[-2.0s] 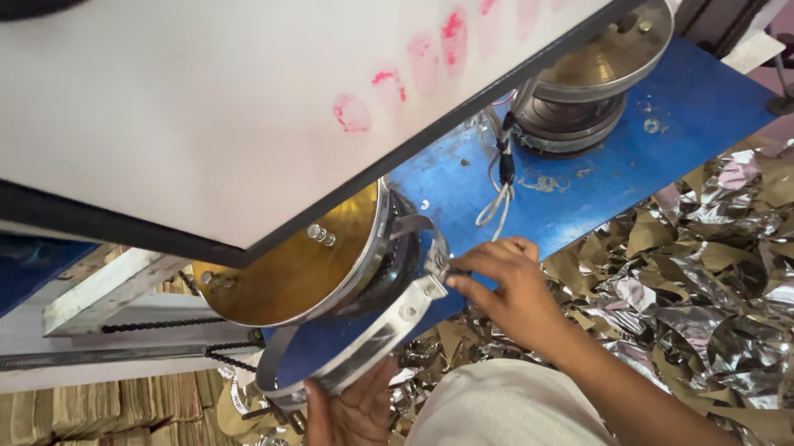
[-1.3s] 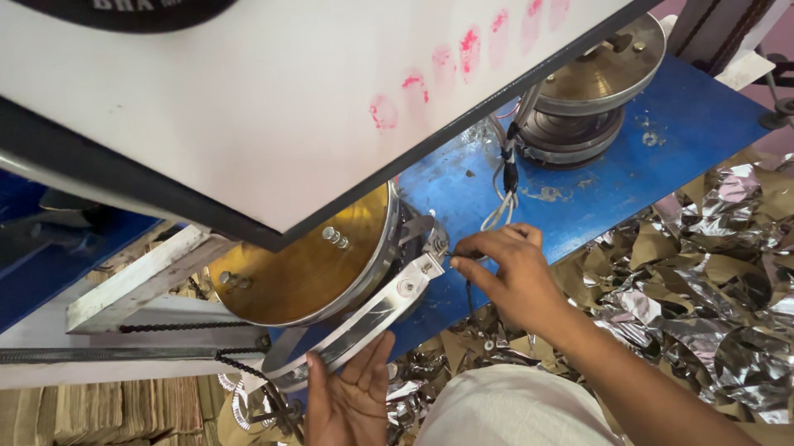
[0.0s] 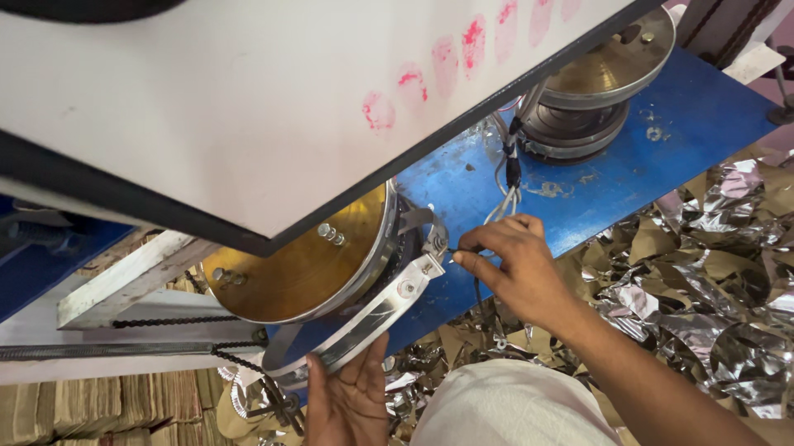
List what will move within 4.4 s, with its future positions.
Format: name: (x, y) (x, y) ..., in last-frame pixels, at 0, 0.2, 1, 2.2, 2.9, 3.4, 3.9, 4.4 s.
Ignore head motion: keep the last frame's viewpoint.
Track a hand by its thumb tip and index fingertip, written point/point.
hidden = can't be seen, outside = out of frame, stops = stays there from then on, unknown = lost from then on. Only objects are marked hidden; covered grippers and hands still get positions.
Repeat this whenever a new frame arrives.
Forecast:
metal band heater ring: (356, 305) (357, 303) (358, 304) (363, 305) (381, 319) stops
left hand: (309, 352)/(343, 322) (310, 352)/(346, 320) (314, 351)/(348, 323) (338, 362)/(370, 330) (397, 411)/(410, 387) (411, 413)/(426, 400) (416, 412)/(430, 399) (414, 404)/(430, 392)
right hand: (457, 261)/(462, 252) (459, 261)/(464, 253) (458, 263)/(462, 249) (462, 251)/(464, 255) (482, 296)/(485, 309) (491, 302)/(490, 311) (490, 306)/(492, 317) (487, 300)/(487, 315)

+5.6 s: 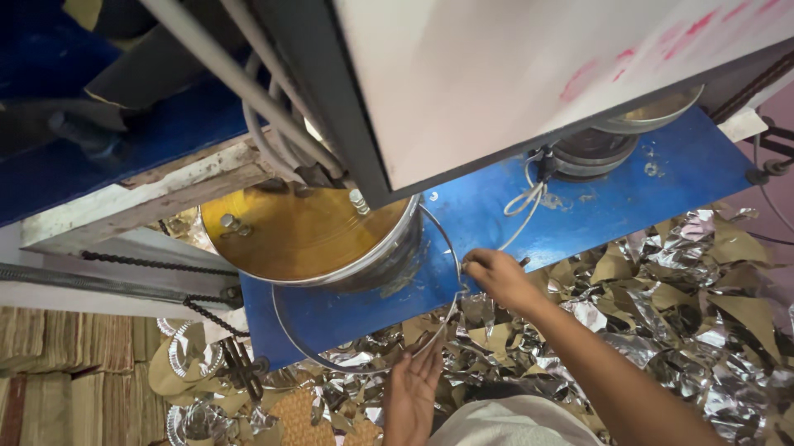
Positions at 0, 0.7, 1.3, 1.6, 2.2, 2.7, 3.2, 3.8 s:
left hand: (405, 356)/(420, 348) (403, 338)/(419, 337) (412, 331)/(430, 320) stops
right hand: (468, 266)/(465, 264) (468, 295)/(463, 297) (461, 284)/(455, 288) stops

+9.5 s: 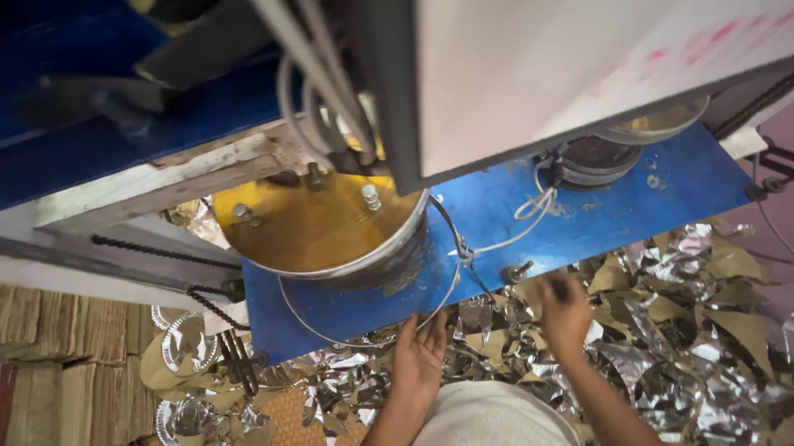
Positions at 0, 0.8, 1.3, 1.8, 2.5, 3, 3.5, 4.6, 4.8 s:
metal band heater ring: (370, 263) (378, 262) (381, 263) (387, 265) (390, 264) (384, 263) (380, 267) stops
right hand: (537, 281)/(542, 278) (524, 301)/(523, 295) (492, 301)/(490, 301) (504, 295)/(495, 300) (497, 284)/(489, 289) (478, 276)/(476, 284) (478, 276)/(476, 282) (495, 300)/(494, 293) (549, 276)/(556, 267)

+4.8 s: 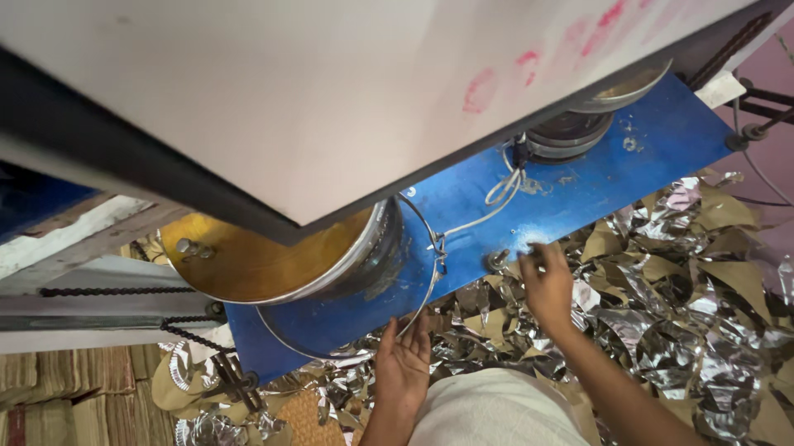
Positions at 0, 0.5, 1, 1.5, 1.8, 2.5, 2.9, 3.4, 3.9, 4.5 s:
right hand: (521, 259)/(528, 248) (515, 240)/(517, 236) (489, 309)/(491, 296) (445, 288)/(445, 277) (442, 286)/(442, 276) (439, 286)/(441, 277) (441, 277)/(441, 280) (439, 288)/(443, 280) stops

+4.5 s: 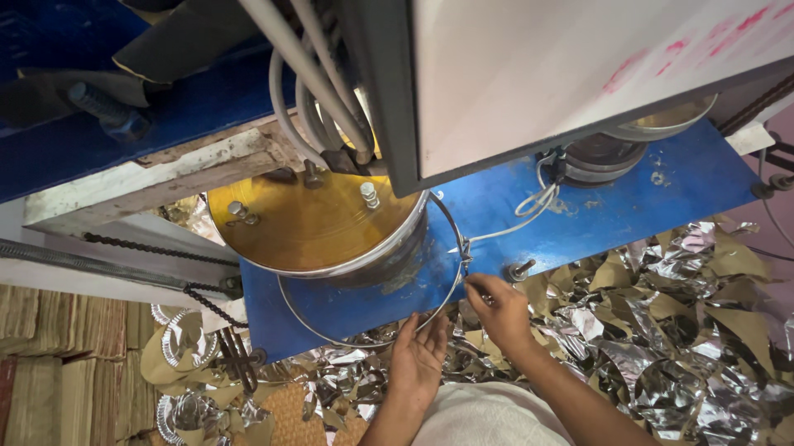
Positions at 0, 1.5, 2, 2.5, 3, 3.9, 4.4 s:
right hand: (468, 287)/(471, 276) (466, 283)/(466, 276) (467, 275)/(460, 289) (474, 274)/(466, 288) (468, 277)/(464, 280) (465, 284)/(468, 280) (463, 294)/(463, 287)

